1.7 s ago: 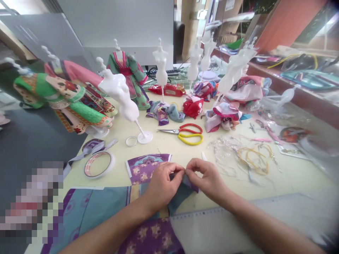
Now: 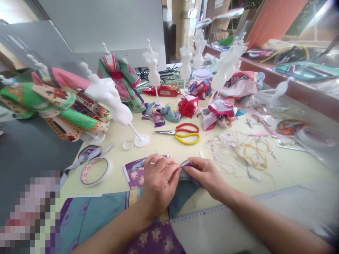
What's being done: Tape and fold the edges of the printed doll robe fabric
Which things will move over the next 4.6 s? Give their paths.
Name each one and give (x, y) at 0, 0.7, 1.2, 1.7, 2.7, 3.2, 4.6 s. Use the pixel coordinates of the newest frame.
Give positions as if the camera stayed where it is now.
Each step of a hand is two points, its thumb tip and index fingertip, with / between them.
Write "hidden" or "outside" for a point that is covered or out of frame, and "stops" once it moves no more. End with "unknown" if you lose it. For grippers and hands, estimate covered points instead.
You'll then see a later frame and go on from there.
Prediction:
left hand: (177, 167)/(181, 167) (177, 170)/(179, 177) (178, 168)/(179, 174) (178, 173)/(179, 179) (178, 172)/(179, 180) (177, 173)/(179, 181) (180, 173)/(181, 180)
right hand: (184, 167)/(186, 174) (186, 173)/(188, 178) (185, 170)/(188, 176) (187, 175)/(191, 180) (185, 174)/(185, 176) (186, 174)/(185, 177) (187, 173)/(188, 175)

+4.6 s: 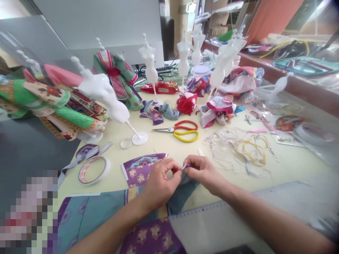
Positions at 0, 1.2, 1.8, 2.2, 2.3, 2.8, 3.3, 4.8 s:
teal and purple printed doll robe fabric: (162, 210) (162, 211) (161, 206) (163, 212) (163, 212) (160, 207) (162, 210) (148, 205)
white tape backing strip: hidden hidden (182, 161) (180, 166) (179, 167) (174, 162) (178, 164) (149, 177)
left hand: (178, 171)/(179, 178) (176, 168)/(179, 175) (172, 161)/(173, 167) (181, 169)/(177, 168) (183, 170)/(177, 169) (171, 158)/(174, 161) (174, 162)/(176, 165) (138, 176)/(140, 179)
right hand: (185, 171)/(186, 172) (186, 174)/(186, 175) (187, 160)/(191, 168) (185, 164)/(188, 171) (185, 167)/(187, 172) (186, 163)/(185, 168) (187, 161)/(187, 168) (198, 146)/(199, 152)

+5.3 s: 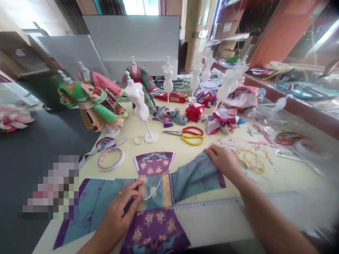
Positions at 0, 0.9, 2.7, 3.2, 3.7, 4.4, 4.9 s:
white tape backing strip: (153, 193) (137, 197) hidden hidden hidden hidden hidden
left hand: (140, 198)/(141, 202) (125, 196)/(128, 195) (97, 206)/(100, 204) (96, 208)/(97, 204) (96, 207)/(98, 203) (143, 201)/(147, 197) (141, 195)/(146, 189)
right hand: (207, 150)/(207, 155) (221, 157)/(220, 152) unknown

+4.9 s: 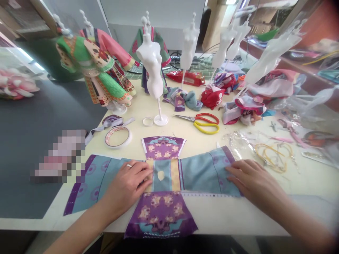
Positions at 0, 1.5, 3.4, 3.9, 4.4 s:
teal and purple printed doll robe fabric: (162, 176) (162, 174) (145, 181) (145, 178) (142, 178)
left hand: (149, 177)/(155, 172) (137, 175)/(141, 176) unknown
right hand: (230, 176)/(227, 172) (247, 173)/(245, 171) (229, 191)/(219, 190) (238, 190)/(233, 185) (234, 181)/(233, 177)

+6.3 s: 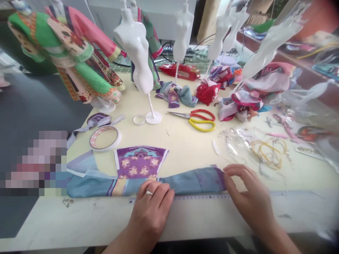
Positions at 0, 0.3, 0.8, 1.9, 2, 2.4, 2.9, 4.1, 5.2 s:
left hand: (166, 195)/(175, 193) (166, 197)/(175, 197) (166, 199)/(176, 197) (173, 202)/(183, 200) (173, 203)/(182, 200) (180, 201)/(183, 196) (181, 202)/(184, 196) (183, 204)/(185, 197) (182, 205)/(185, 199)
right hand: (227, 175)/(227, 179) (231, 181)/(230, 183) (230, 183)/(227, 180) (227, 185)/(224, 182) (226, 185)/(224, 181) (225, 184)/(224, 182) (225, 184)/(224, 183) (226, 180)/(226, 187) (227, 179)/(227, 187)

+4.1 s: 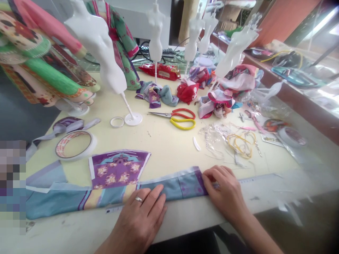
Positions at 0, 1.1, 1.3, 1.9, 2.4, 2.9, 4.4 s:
left hand: (163, 205)/(166, 197) (163, 206)/(166, 199) (162, 205)/(166, 198) (161, 202)/(164, 194) (161, 202)/(164, 194) (162, 202)/(165, 194) (195, 205)/(195, 193)
right hand: (205, 175)/(206, 181) (206, 173)/(206, 181) (206, 174)/(207, 182) (206, 173)/(207, 181) (207, 172)/(207, 181) (207, 173)/(207, 180) (209, 188)/(202, 181)

